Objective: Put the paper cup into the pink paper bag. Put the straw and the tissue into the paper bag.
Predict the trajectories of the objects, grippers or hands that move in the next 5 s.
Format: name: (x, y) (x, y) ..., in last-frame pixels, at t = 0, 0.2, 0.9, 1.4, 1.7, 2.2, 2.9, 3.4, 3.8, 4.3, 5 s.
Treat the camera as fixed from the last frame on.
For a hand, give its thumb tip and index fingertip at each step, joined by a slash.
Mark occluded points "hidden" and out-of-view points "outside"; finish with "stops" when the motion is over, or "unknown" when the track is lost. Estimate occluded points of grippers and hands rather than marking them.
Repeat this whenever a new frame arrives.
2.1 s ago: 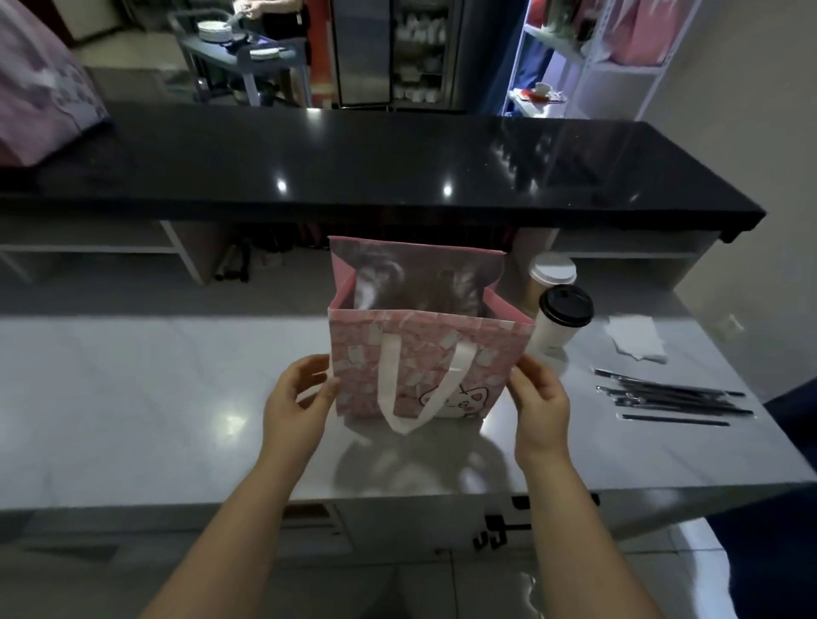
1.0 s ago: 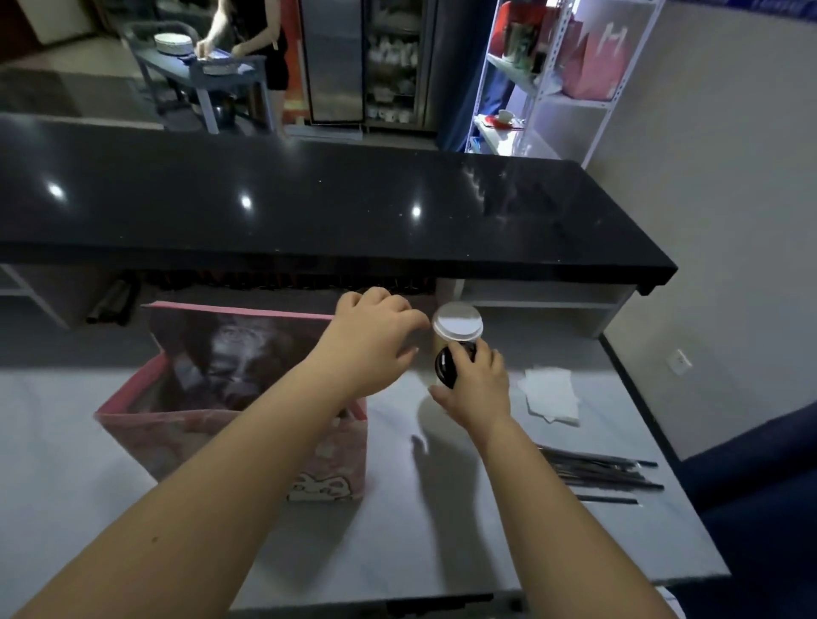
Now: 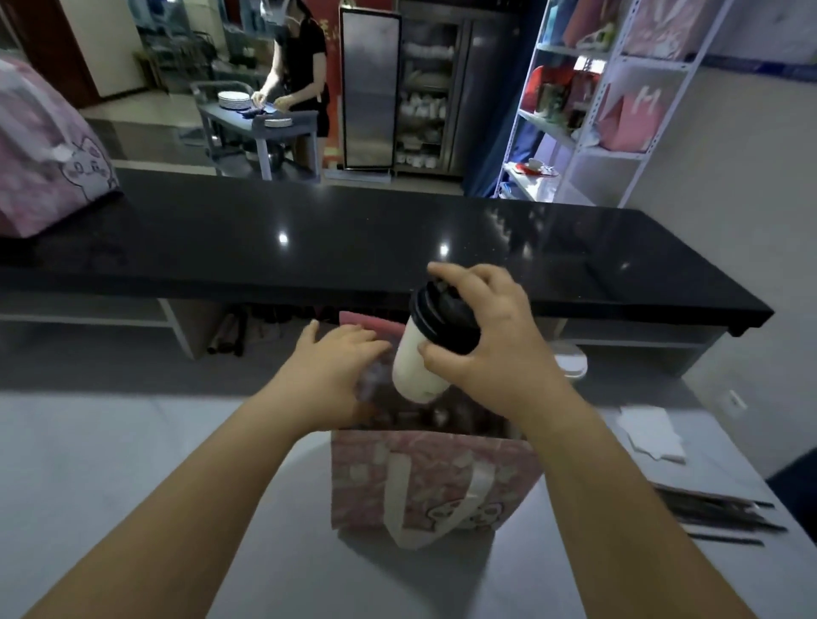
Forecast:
pink paper bag with cat print: (428, 453) (420, 456) (394, 448) (399, 445) (400, 446) (415, 449) (415, 449) (415, 449) (420, 458) (421, 455) (426, 452)
white paper cup with black lid: (431, 342) (418, 411) (381, 426) (371, 445) (378, 436) stops
brown paper cup with white lid: (568, 364) (568, 364) (568, 364) (568, 364) (568, 364) (568, 364) (546, 364) (542, 307) (451, 340) (478, 430) (443, 439)
left hand: (380, 402)/(395, 338) (369, 453)/(381, 336) (348, 481)/(365, 343) (351, 479)/(360, 344) (359, 472)/(356, 339) (449, 325)/(458, 293) (548, 331)/(567, 319) (504, 299)/(517, 275) (401, 407)/(412, 377) (395, 497)/(413, 356) (397, 476)/(407, 347)
right hand: (425, 347)/(432, 267) (398, 420)/(411, 353) (366, 447)/(370, 377) (356, 472)/(351, 401) (349, 476)/(347, 408) (516, 351)/(509, 325) (543, 374)/(548, 347) (538, 325)/(543, 271) (447, 351)/(446, 275) (477, 429)/(463, 373) (454, 443)/(430, 390)

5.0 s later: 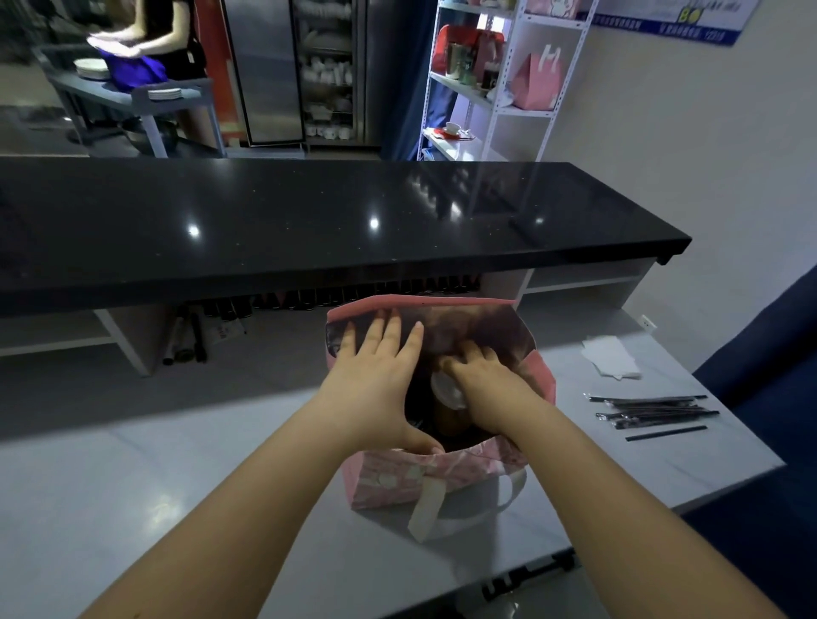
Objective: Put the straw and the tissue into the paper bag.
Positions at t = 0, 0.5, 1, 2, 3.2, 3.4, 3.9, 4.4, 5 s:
pink paper bag with cat print: (438, 415) (440, 414) (406, 409) (406, 409) (406, 409) (406, 409) (420, 407) (413, 413) (413, 413)
brown paper cup with white lid: (451, 400) (445, 419) hidden hidden hidden (473, 387) stops
black wrapped straws: (666, 434) (666, 434) (666, 434) (676, 420) (609, 266) (559, 233) (397, 336) hidden hidden
left hand: (439, 440)/(421, 313) (448, 403)/(424, 307) (555, 344)/(542, 316) (609, 416)/(598, 400) (540, 318)/(545, 292) (435, 344)/(440, 318) (378, 339)/(372, 275) (544, 256)/(537, 241) (616, 325)/(607, 318)
right hand: (467, 399)/(434, 355) (431, 423)/(425, 363) (569, 355)/(562, 331) (679, 421)/(671, 415) (610, 262)/(607, 269) (558, 237)/(561, 242) (429, 339)/(408, 322) (570, 276)/(557, 266) (646, 337)/(636, 328)

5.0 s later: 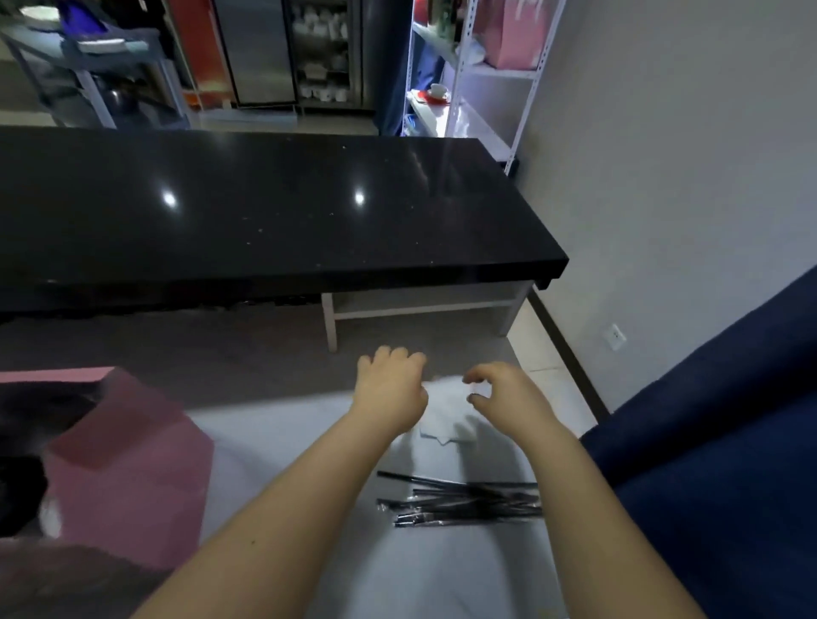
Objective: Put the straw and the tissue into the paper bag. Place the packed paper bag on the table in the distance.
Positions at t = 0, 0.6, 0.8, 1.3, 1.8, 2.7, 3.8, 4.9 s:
pink paper bag with cat print: (96, 485) (96, 485) (96, 485) (96, 485) (101, 507) (134, 494) (128, 509) (123, 515)
white tissue: (447, 415) (423, 387) (387, 321) (28, 255) outside outside hidden hidden
left hand: (414, 381)/(415, 367) (387, 377)/(389, 348) (344, 325)/(347, 297) (18, 304)/(15, 240) outside outside outside outside
right hand: (471, 397)/(466, 381) (441, 388)/(438, 383) (404, 327)/(401, 319) (99, 261)/(60, 222) outside (31, 592)/(65, 493) (120, 484)/(74, 473) (53, 475)/(42, 488)

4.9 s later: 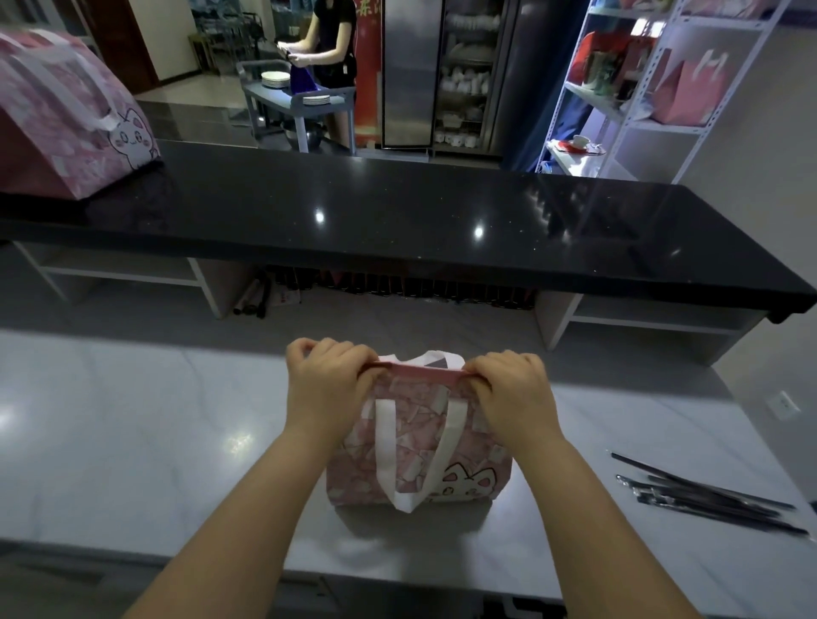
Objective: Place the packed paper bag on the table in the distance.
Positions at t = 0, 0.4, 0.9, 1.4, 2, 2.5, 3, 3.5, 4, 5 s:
pink paper bag with cat print: (419, 434) (409, 412) (412, 402) (412, 390) (366, 370) (9, 465) outside outside outside hidden
left hand: (376, 361)/(371, 368) (326, 353)/(342, 346) (329, 362)/(319, 340) (338, 414)/(340, 404) (295, 421)/(291, 408) outside outside outside unknown
right hand: (474, 374)/(467, 380) (499, 357)/(481, 362) (491, 366)/(497, 335) (475, 426)/(474, 413) (446, 395)/(442, 386) (154, 431)/(139, 422) outside outside outside outside

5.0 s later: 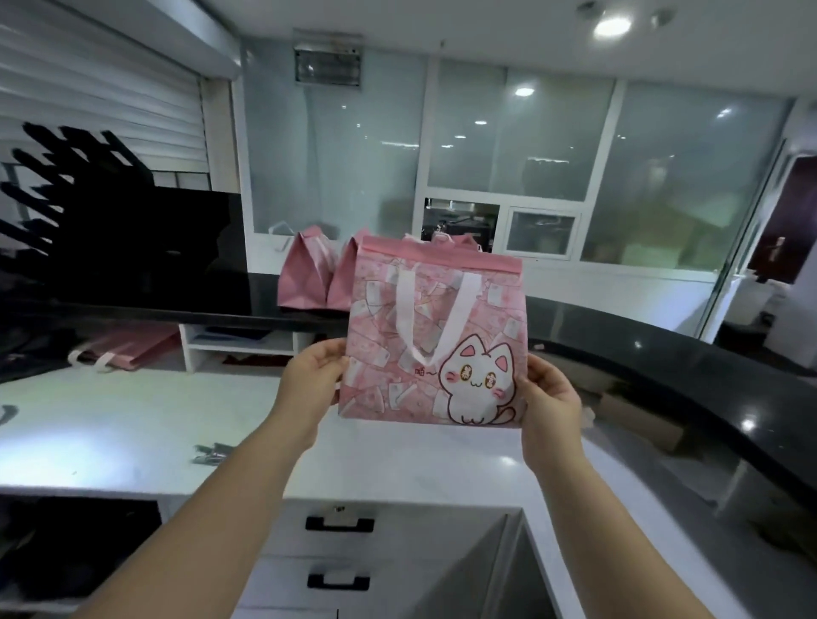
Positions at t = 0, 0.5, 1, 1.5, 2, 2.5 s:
pink paper bag with cat print: (434, 332) (450, 270) (514, 265) (520, 289) (522, 290) (504, 286)
left hand: (349, 357)/(356, 345) (408, 281)/(408, 275) (511, 284)/(509, 283) (500, 301)/(500, 290) (512, 301)/(507, 294) (489, 306)/(487, 300)
right hand: (511, 375)/(516, 357) (498, 283)/(514, 266) (507, 309)/(531, 281) (532, 327)/(538, 308) (535, 310)/(536, 304) (524, 314)/(522, 311)

